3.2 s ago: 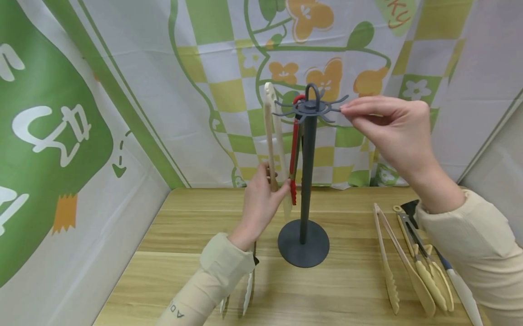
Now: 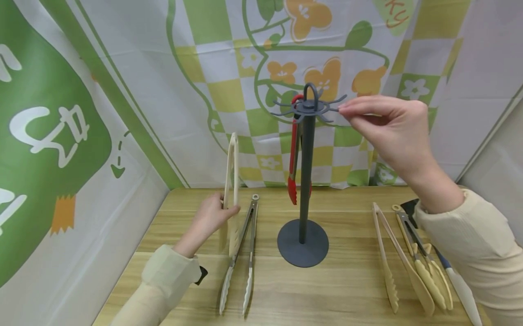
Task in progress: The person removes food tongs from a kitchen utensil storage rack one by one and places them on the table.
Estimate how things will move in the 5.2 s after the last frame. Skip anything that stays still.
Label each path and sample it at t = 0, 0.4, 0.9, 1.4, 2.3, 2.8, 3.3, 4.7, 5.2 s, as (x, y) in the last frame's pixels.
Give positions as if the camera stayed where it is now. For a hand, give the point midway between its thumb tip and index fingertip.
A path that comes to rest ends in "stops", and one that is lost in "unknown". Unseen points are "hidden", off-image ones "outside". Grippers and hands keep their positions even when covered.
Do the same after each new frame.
cream plastic tongs: (231, 195) (226, 202) (221, 214) (219, 220) (220, 229) (222, 233) (222, 236) (225, 235) (226, 235)
left hand: (227, 204) (222, 211) (217, 223) (215, 226) (216, 234) (217, 239) (217, 241) (219, 241) (222, 242)

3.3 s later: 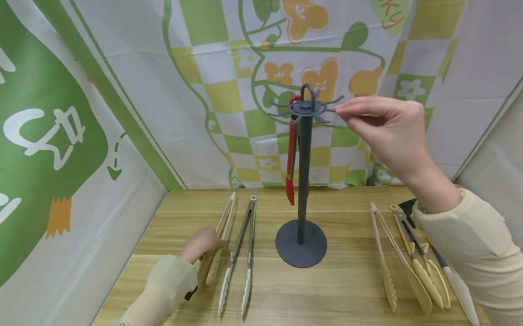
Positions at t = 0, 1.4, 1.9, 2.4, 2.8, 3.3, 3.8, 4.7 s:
cream plastic tongs: (220, 237) (223, 236) (224, 236) (226, 218) stops
left hand: (215, 242) (217, 242) (220, 243) (222, 235) (242, 203) (271, 176) (287, 161) (286, 159)

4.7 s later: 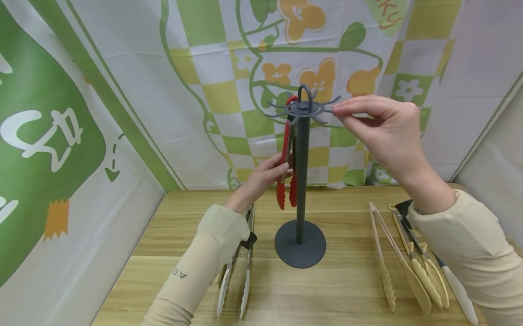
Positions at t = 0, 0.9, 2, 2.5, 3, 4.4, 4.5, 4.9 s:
red silicone and steel tongs: (288, 152) (286, 157) (287, 164) stops
left hand: (285, 160) (281, 164) (284, 168) (284, 169) (284, 169) (284, 170) stops
right hand: (330, 116) (330, 114) (329, 106) (329, 102) (329, 102) (333, 109) stops

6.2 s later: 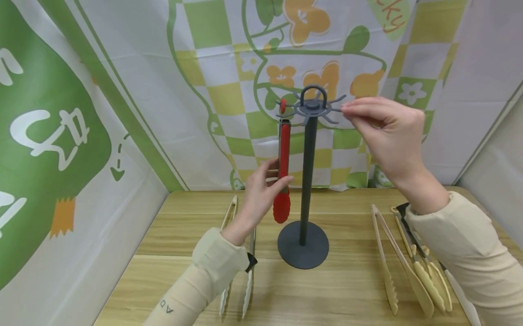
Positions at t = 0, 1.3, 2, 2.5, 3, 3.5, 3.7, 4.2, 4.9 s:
red silicone and steel tongs: (284, 161) (265, 166) (253, 177) (245, 183) (234, 188) (220, 192) (216, 194) (207, 198) (201, 204)
left hand: (281, 168) (264, 172) (252, 181) (243, 185) (233, 189) (220, 191) (215, 193) (207, 194) (201, 197)

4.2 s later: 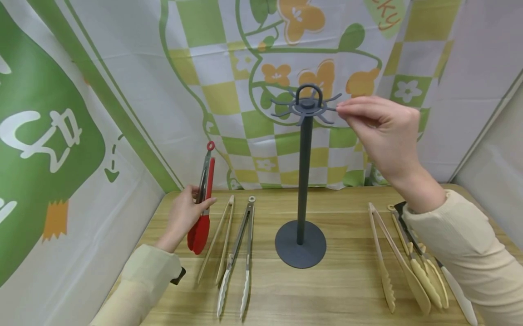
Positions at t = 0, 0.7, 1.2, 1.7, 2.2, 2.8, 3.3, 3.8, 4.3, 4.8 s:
red silicone and steel tongs: (203, 198) (197, 205) (194, 209) (194, 215) (193, 221) (194, 226) (196, 232) (199, 234) stops
left hand: (203, 195) (197, 197) (195, 204) (195, 211) (194, 217) (195, 221) (199, 228) (199, 229) stops

